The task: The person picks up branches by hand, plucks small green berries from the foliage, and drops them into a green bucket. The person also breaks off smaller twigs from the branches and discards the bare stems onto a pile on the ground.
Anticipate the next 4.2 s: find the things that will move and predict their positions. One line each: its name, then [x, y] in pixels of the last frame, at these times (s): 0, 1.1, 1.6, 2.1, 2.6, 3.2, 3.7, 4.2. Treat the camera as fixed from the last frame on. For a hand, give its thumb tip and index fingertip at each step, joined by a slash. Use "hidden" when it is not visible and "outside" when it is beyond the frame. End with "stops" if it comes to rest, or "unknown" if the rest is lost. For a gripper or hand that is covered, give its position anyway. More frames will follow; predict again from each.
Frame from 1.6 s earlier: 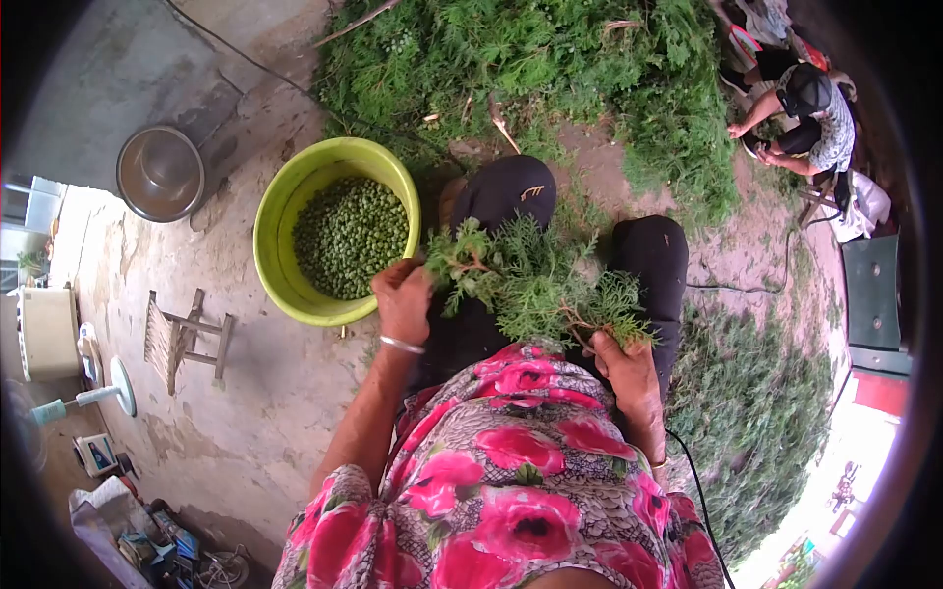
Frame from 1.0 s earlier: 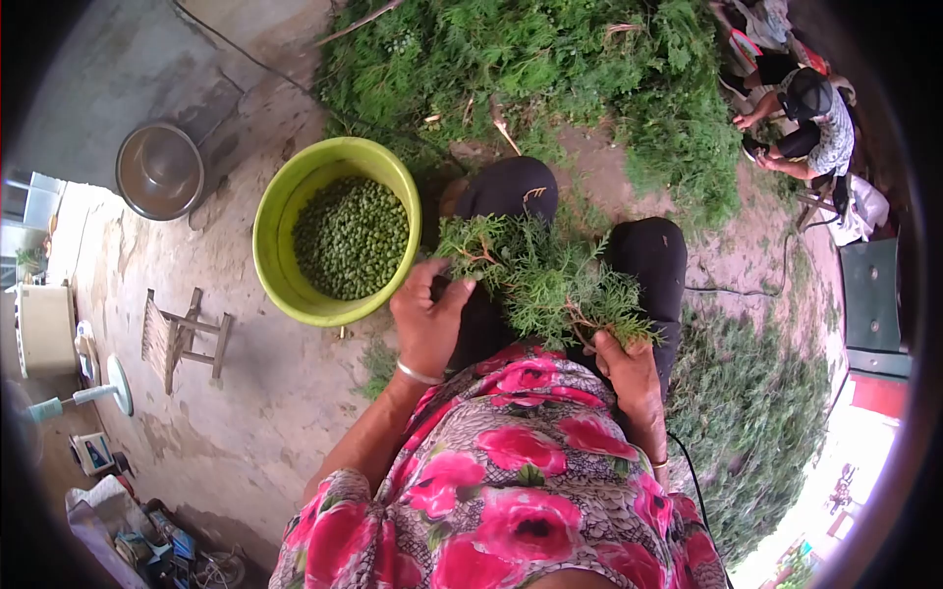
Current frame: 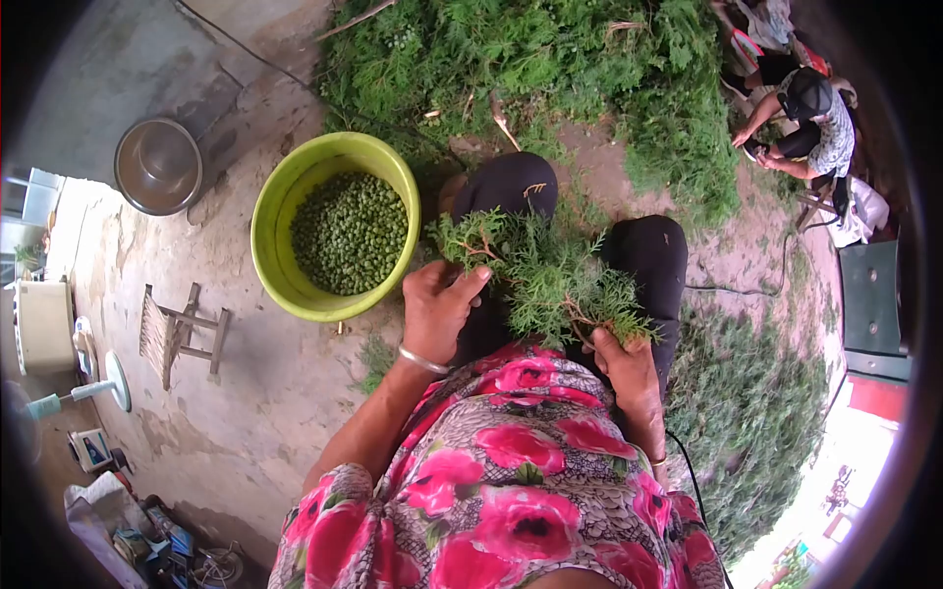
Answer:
left hand: [485, 272]/[477, 281] [444, 292]/[445, 296] [470, 279]/[471, 270] [468, 270]/[471, 258] [390, 248]/[393, 245] [433, 254]/[428, 218] [476, 348]/[485, 323] [455, 372]/[460, 350]
right hand: [597, 329]/[596, 331] [602, 328]/[598, 328] [598, 334]/[595, 337] [607, 333]/[603, 338] [615, 334]/[615, 338] [605, 328]/[606, 341] [530, 344]/[532, 298] [515, 353]/[485, 337]

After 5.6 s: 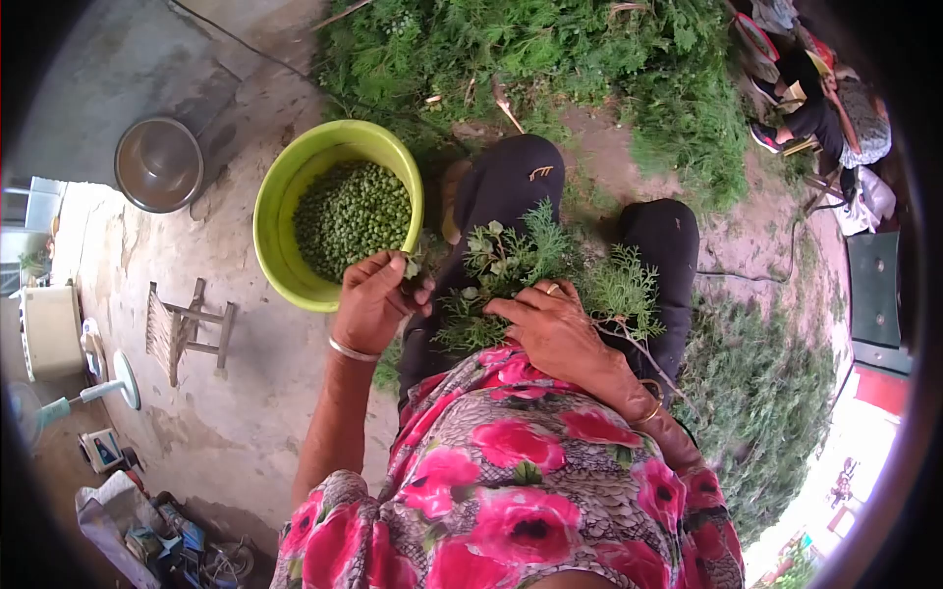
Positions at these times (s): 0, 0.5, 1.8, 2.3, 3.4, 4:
left hand: [399, 257]/[409, 262] [485, 317]/[489, 312] [467, 295]/[461, 296] [448, 278]/[451, 272] [460, 314]/[466, 301] [428, 307]/[440, 304]
right hand: [515, 330]/[497, 308] [502, 326]/[511, 310] [512, 336]/[508, 330] stops

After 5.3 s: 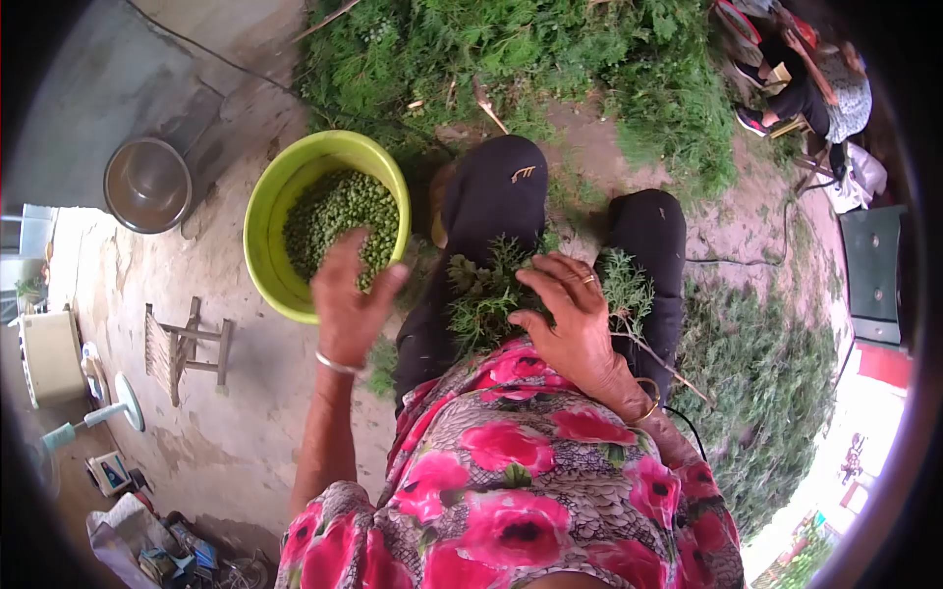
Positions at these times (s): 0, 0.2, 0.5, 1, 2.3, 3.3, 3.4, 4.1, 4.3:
leafy cypress branch with berries: [533, 292] [551, 287] [550, 296] [545, 300] [516, 254] [538, 309] [527, 308] [524, 323] [524, 325]
left hand: [395, 273]/[368, 233] [489, 327]/[490, 292] [472, 341]/[485, 326] [486, 333]/[477, 288] [465, 144]/[477, 128] [512, 263]/[518, 247] [497, 260]/[506, 247] [503, 279]/[513, 271] [492, 275]/[514, 281]
right hand: [524, 316]/[529, 276] [546, 333]/[549, 286] [531, 335]/[539, 310] [528, 320]/[537, 298] [623, 261]/[647, 211] [637, 249]/[628, 251] [660, 244]/[649, 243] [565, 280]/[581, 264] [590, 267]/[585, 276]

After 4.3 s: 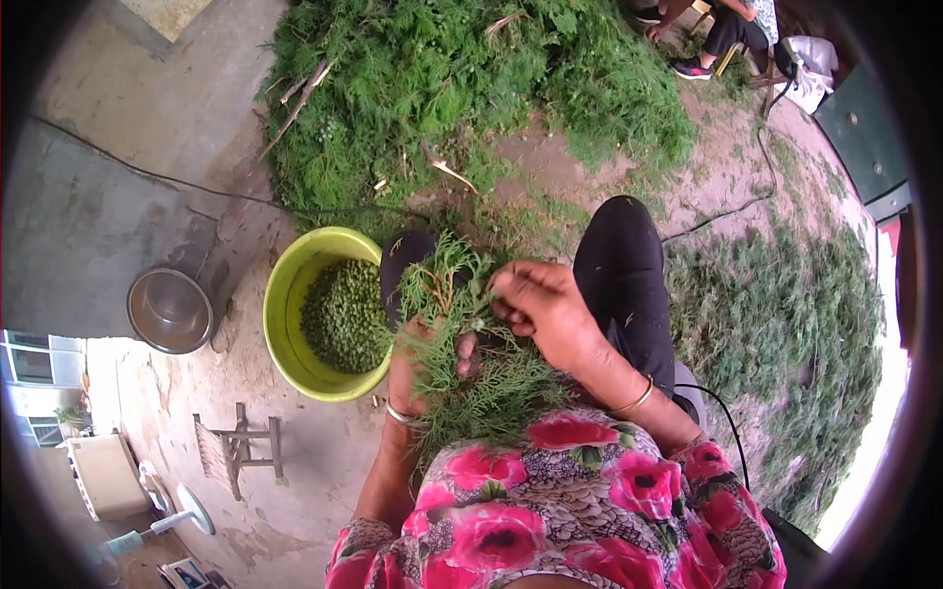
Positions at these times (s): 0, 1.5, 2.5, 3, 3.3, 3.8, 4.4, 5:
left hand: [429, 315]/[453, 315] [433, 317]/[462, 316] [440, 324]/[452, 325] [462, 340]/[466, 333] [458, 333]/[468, 342] [468, 345]/[465, 346] [434, 344]/[432, 335] [447, 341]/[448, 355]
right hand: [501, 282]/[502, 291] [482, 314]/[483, 306] [539, 255]/[529, 279] [513, 289]/[501, 286] [517, 298]/[504, 284] [526, 295]/[520, 281] [506, 293]/[494, 295] [501, 324]/[491, 324]

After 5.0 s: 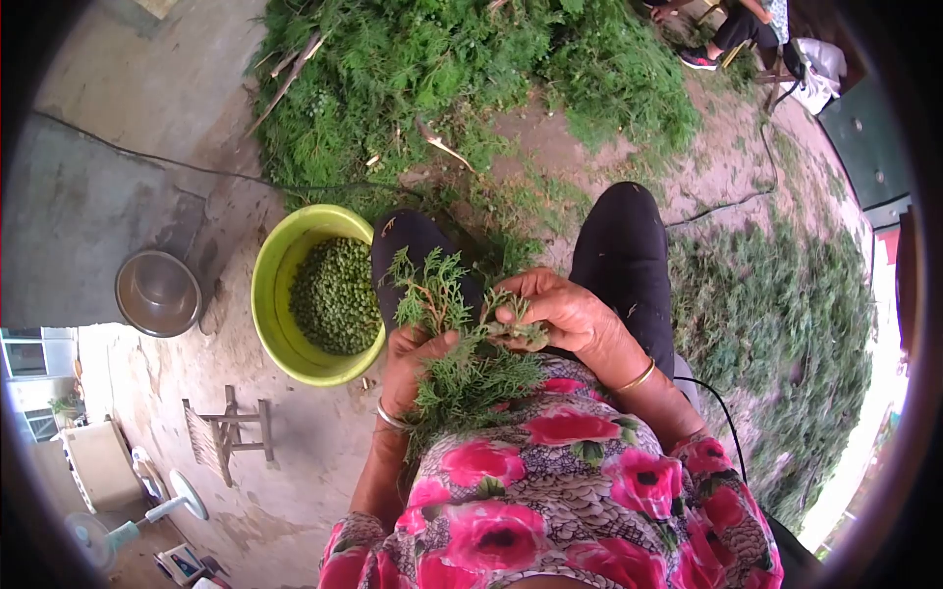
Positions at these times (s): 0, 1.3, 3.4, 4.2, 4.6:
leafy cypress branch with berries: [460, 348] [443, 339] [869, 259] hidden hidden
left hand: [444, 331]/[444, 346] [427, 329]/[431, 329] [458, 255]/[461, 254] [480, 252]/[474, 246] [509, 268]/[501, 271]
right hand: [504, 316]/[492, 316] [370, 186]/[341, 169] [855, 304]/[849, 292] [597, 99]/[591, 103] [568, 102]/[568, 113]

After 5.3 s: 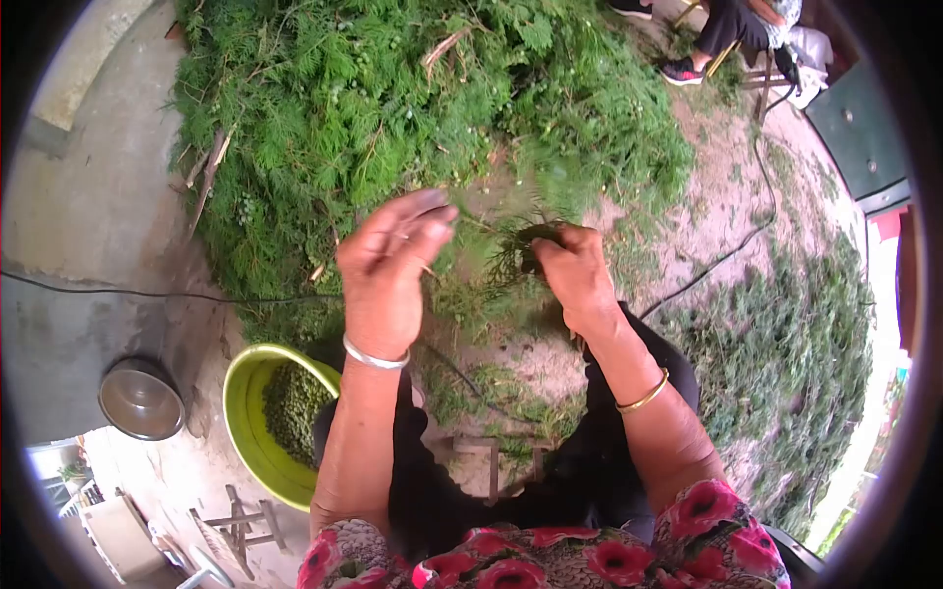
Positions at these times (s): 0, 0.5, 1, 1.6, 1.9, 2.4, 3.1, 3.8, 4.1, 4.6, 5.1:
small cypress sprig with berries: [501, 258] [446, 216] [404, 207] [445, 229] [463, 233] [460, 242] [465, 243] [447, 226] [453, 232] [440, 218] [443, 223]
handful of green berries: hidden hidden hidden hidden hidden hidden [512, 230] [499, 216] [493, 220] [495, 229] hidden
left hand: [440, 231]/[440, 202] [427, 235]/[428, 222] [399, 223]/[388, 230] [442, 242]/[416, 265] [463, 255]/[446, 269] [471, 255]/[473, 249] [464, 249]/[434, 270] [454, 241]/[440, 256] [460, 249]/[442, 266] [455, 238]/[435, 254] [454, 246]/[450, 250]
right hand: [533, 246]/[533, 253] [478, 233]/[477, 228] [496, 228]/[496, 209] [519, 218]/[528, 196] [479, 258]/[492, 226] [490, 242]/[491, 247] [528, 201]/[509, 212] [511, 214]/[489, 201] [506, 213]/[487, 193] [514, 216]/[484, 198] [502, 211]/[505, 212]

